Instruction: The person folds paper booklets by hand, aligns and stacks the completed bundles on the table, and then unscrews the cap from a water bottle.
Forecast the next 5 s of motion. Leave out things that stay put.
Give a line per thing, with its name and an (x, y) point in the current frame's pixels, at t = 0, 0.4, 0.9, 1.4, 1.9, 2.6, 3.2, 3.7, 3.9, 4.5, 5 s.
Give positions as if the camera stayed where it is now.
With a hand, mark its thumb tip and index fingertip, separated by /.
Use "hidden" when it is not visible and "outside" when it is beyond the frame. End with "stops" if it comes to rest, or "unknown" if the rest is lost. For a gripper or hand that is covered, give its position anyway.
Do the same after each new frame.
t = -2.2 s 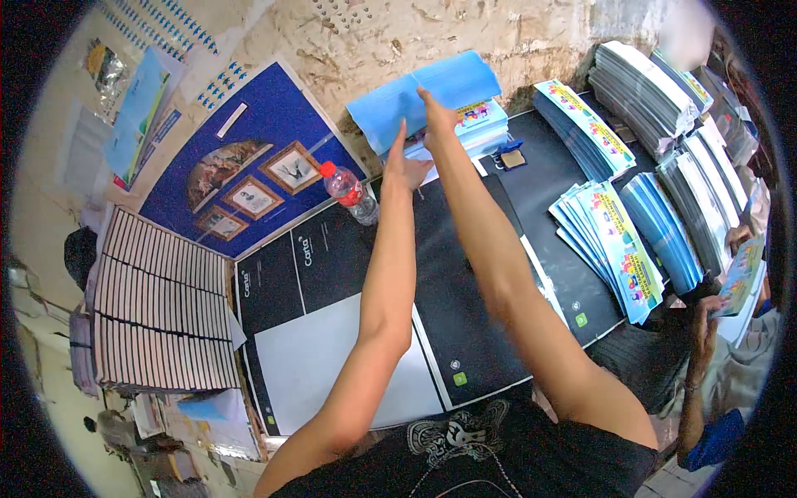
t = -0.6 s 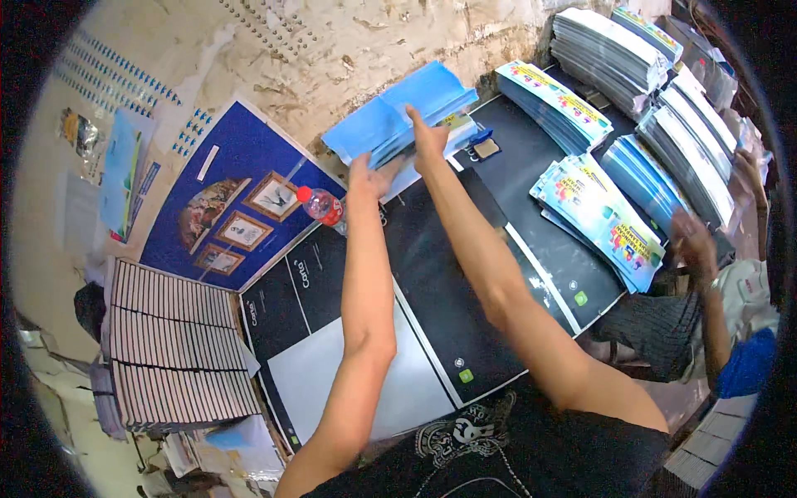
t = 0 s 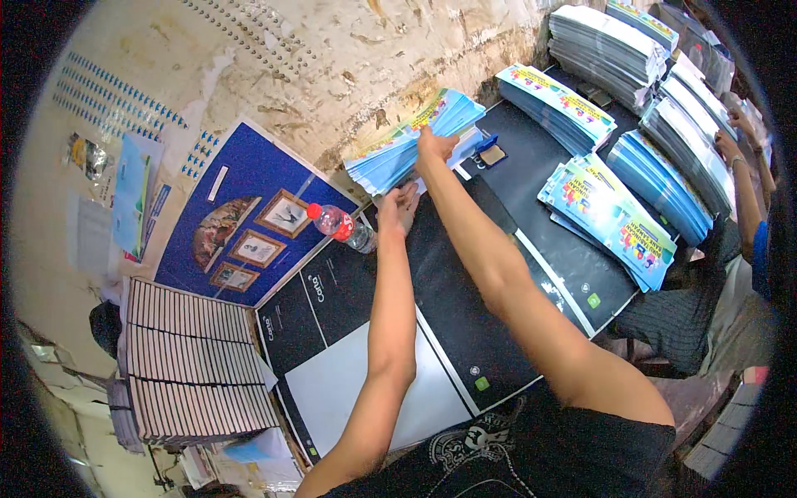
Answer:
thick stack of blue booklet covers: (415, 143) (416, 111) (411, 291) (358, 373) (372, 387) (370, 387) (371, 389) (373, 383) (375, 383) (376, 384) (377, 392)
left hand: (400, 188)/(405, 185) (392, 187)/(393, 175) (394, 330)/(421, 301) (314, 434)/(275, 435) (358, 422)/(325, 394) (384, 434)/(339, 390) (390, 402)/(344, 374) (389, 399)/(345, 370) (390, 402)/(346, 372) (394, 403)/(345, 374) (382, 404)/(363, 387)
right hand: (421, 125)/(452, 137) (437, 79)/(444, 67) (411, 273)/(400, 238) (362, 394)/(338, 370) (441, 372)/(389, 333) (434, 359)/(409, 323) (409, 373)/(384, 328) (357, 361)/(376, 347) (358, 359)/(378, 343) (353, 354)/(376, 339) (350, 334)/(340, 325)

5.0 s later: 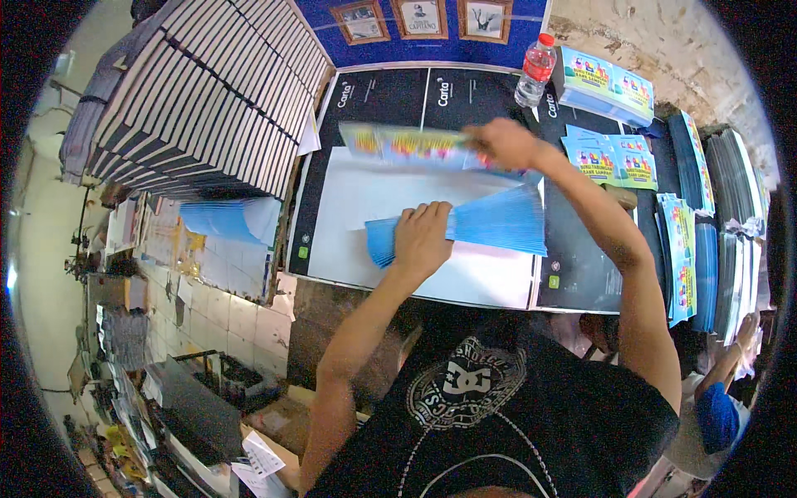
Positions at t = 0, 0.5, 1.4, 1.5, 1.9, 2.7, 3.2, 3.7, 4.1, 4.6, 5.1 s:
thick stack of blue booklet covers: (455, 224) (444, 175) (444, 195) (440, 195) (459, 200) (460, 213) (459, 231) (463, 226) (464, 221) (465, 234) (452, 229)
left hand: (450, 240)/(446, 209) (422, 189)/(406, 181) (458, 230)/(423, 172) (453, 229)/(418, 172) (451, 223)/(435, 188) (411, 254)/(370, 219) (416, 276)/(366, 236) (457, 262)/(451, 199) (469, 251)/(449, 197) (465, 224)/(447, 197) (425, 195)/(419, 176)
right hand: (476, 150)/(468, 136) (472, 192)/(467, 202) (581, 188)/(572, 172) (519, 193)/(516, 170) (485, 241)/(490, 161) (516, 228)/(535, 173) (528, 243)/(540, 189) (527, 239)/(542, 188) (494, 252)/(486, 215) (500, 269)/(489, 228) (513, 251)/(509, 231)

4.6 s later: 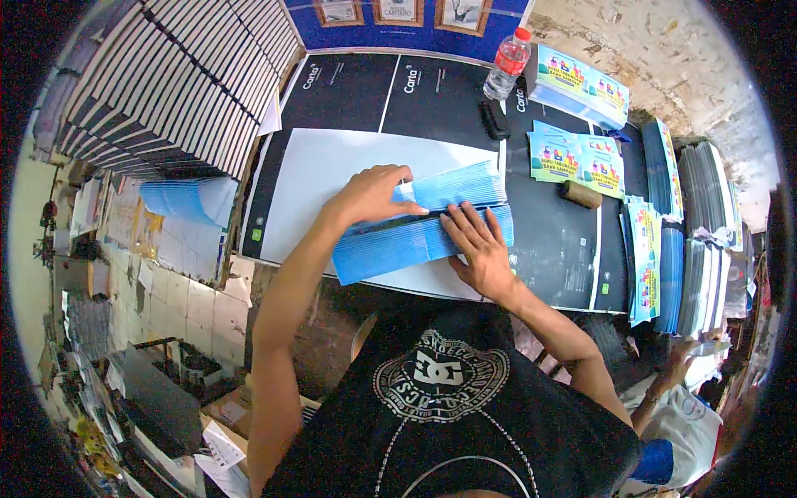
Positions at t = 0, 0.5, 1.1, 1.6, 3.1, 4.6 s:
thick stack of blue booklet covers: (421, 222) (407, 216) (409, 170) (396, 207) (389, 202) (398, 202)
left hand: (421, 211)/(404, 183) (382, 180)/(378, 161) (399, 183)/(385, 159) (413, 235)/(399, 178) (343, 239)/(300, 210) (390, 222)/(370, 190)
right hand: (455, 259)/(446, 217) (469, 241)/(466, 221) (418, 196)/(419, 194) (439, 237)/(445, 148) (451, 206)/(470, 154) (610, 153)/(633, 170)

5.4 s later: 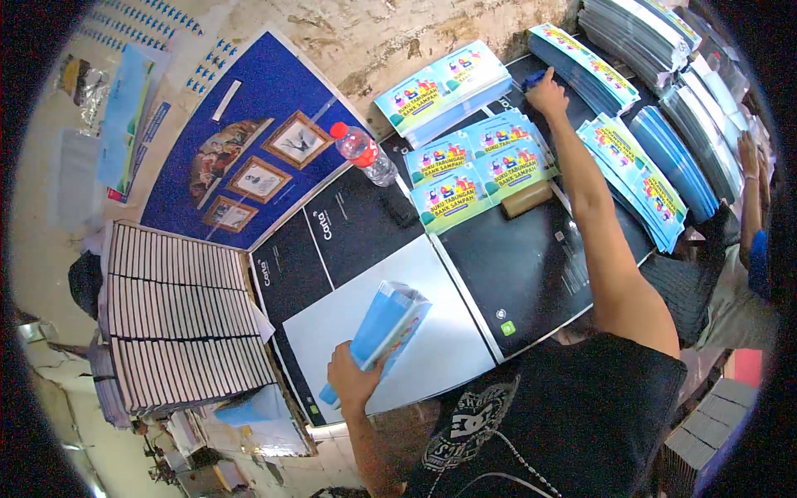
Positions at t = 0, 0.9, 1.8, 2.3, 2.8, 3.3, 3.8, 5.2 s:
thick stack of blue booklet covers: (379, 336) (377, 336) (378, 333) (376, 335) (379, 336) (380, 336) (376, 335) (359, 349)
thin bunch of colorful booklet covers: (486, 183) (486, 183) (486, 183) (492, 204) (495, 224) (497, 225) (491, 249) (393, 334)
loose colorful booklet cover: (468, 146) (468, 146) (475, 94) (475, 112) stops
short brown cardboard tube: (527, 199) (366, 222) (356, 248) stops
left hand: (383, 357)/(352, 345) (383, 355)/(353, 342) (383, 355)/(351, 341) (385, 355)/(352, 343) (384, 355)/(351, 340) (382, 355)/(351, 342) (382, 356)/(351, 341) (361, 346)/(343, 341)
right hand: (526, 94)/(550, 69) (374, 240)/(370, 210) (479, 163)/(472, 120) (511, 200)/(490, 146) (516, 212)/(503, 170) (518, 208)/(505, 174) (516, 240)/(503, 184) (467, 300)/(455, 280)

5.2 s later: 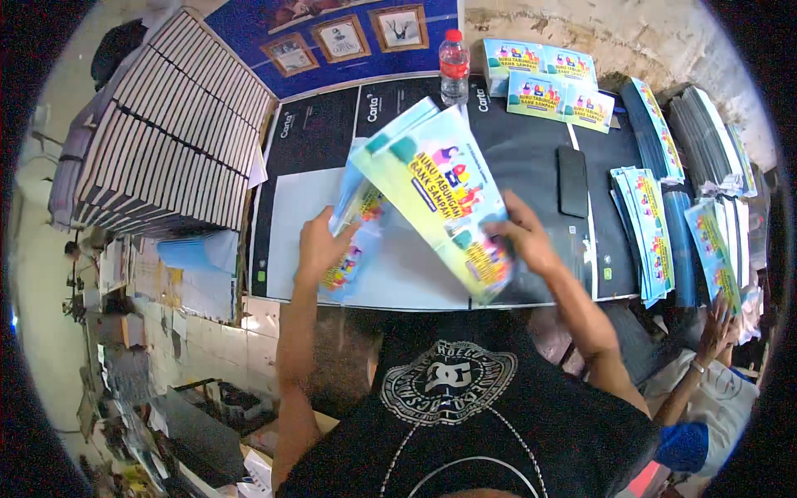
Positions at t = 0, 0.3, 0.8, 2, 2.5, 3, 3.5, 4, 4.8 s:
thick stack of blue booklet covers: (352, 228) (371, 198) (418, 213) (426, 240) (417, 223) (417, 229) (425, 221) stops
thin bunch of colorful booklet covers: (445, 195) (399, 222) hidden hidden hidden hidden hidden hidden hidden
loose colorful booklet cover: (559, 100) (559, 100) (559, 100) (559, 100) (559, 100) (559, 100) (559, 100) (561, 103) (542, 72)
left hand: (357, 225)/(340, 213) (370, 227)/(360, 212) (425, 241)/(399, 206) (368, 295)/(346, 256) (374, 254)/(349, 244) (376, 262)/(336, 230) (379, 256)/(362, 186) (411, 247)/(395, 215) (412, 249)/(394, 217)
right hand: (490, 227)/(485, 207) (406, 231)/(409, 234) (420, 254)/(439, 266) (491, 224)/(496, 188) (481, 224)/(491, 184) (475, 236)/(488, 190) (476, 230)/(482, 186) (571, 124)/(577, 88) (541, 77)/(540, 45)

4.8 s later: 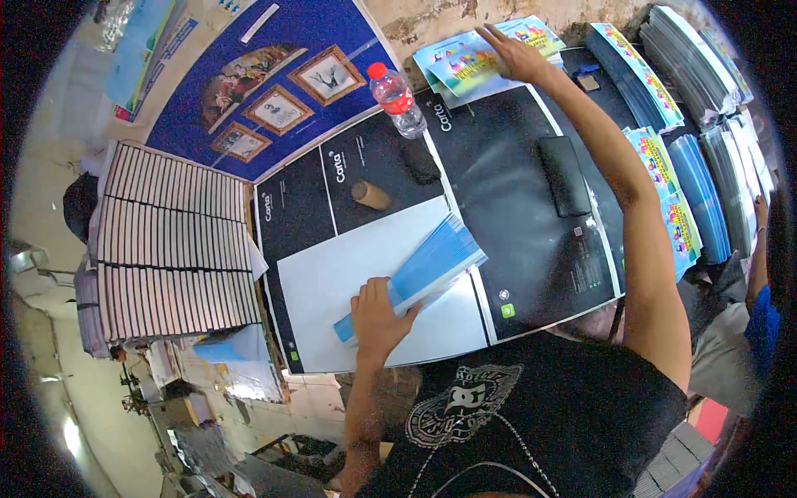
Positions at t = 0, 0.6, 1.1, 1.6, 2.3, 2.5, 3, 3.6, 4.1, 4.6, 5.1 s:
right hand: (493, 63)/(477, 29) (489, 79)/(474, 29) (501, 82)/(485, 29) (513, 74)/(503, 42) (523, 51)/(554, 26) (526, 47)/(563, 36) (529, 42)/(563, 38) (518, 57)/(544, 54) (524, 67)/(551, 60) (549, 91)/(571, 81) (539, 80)/(556, 74)

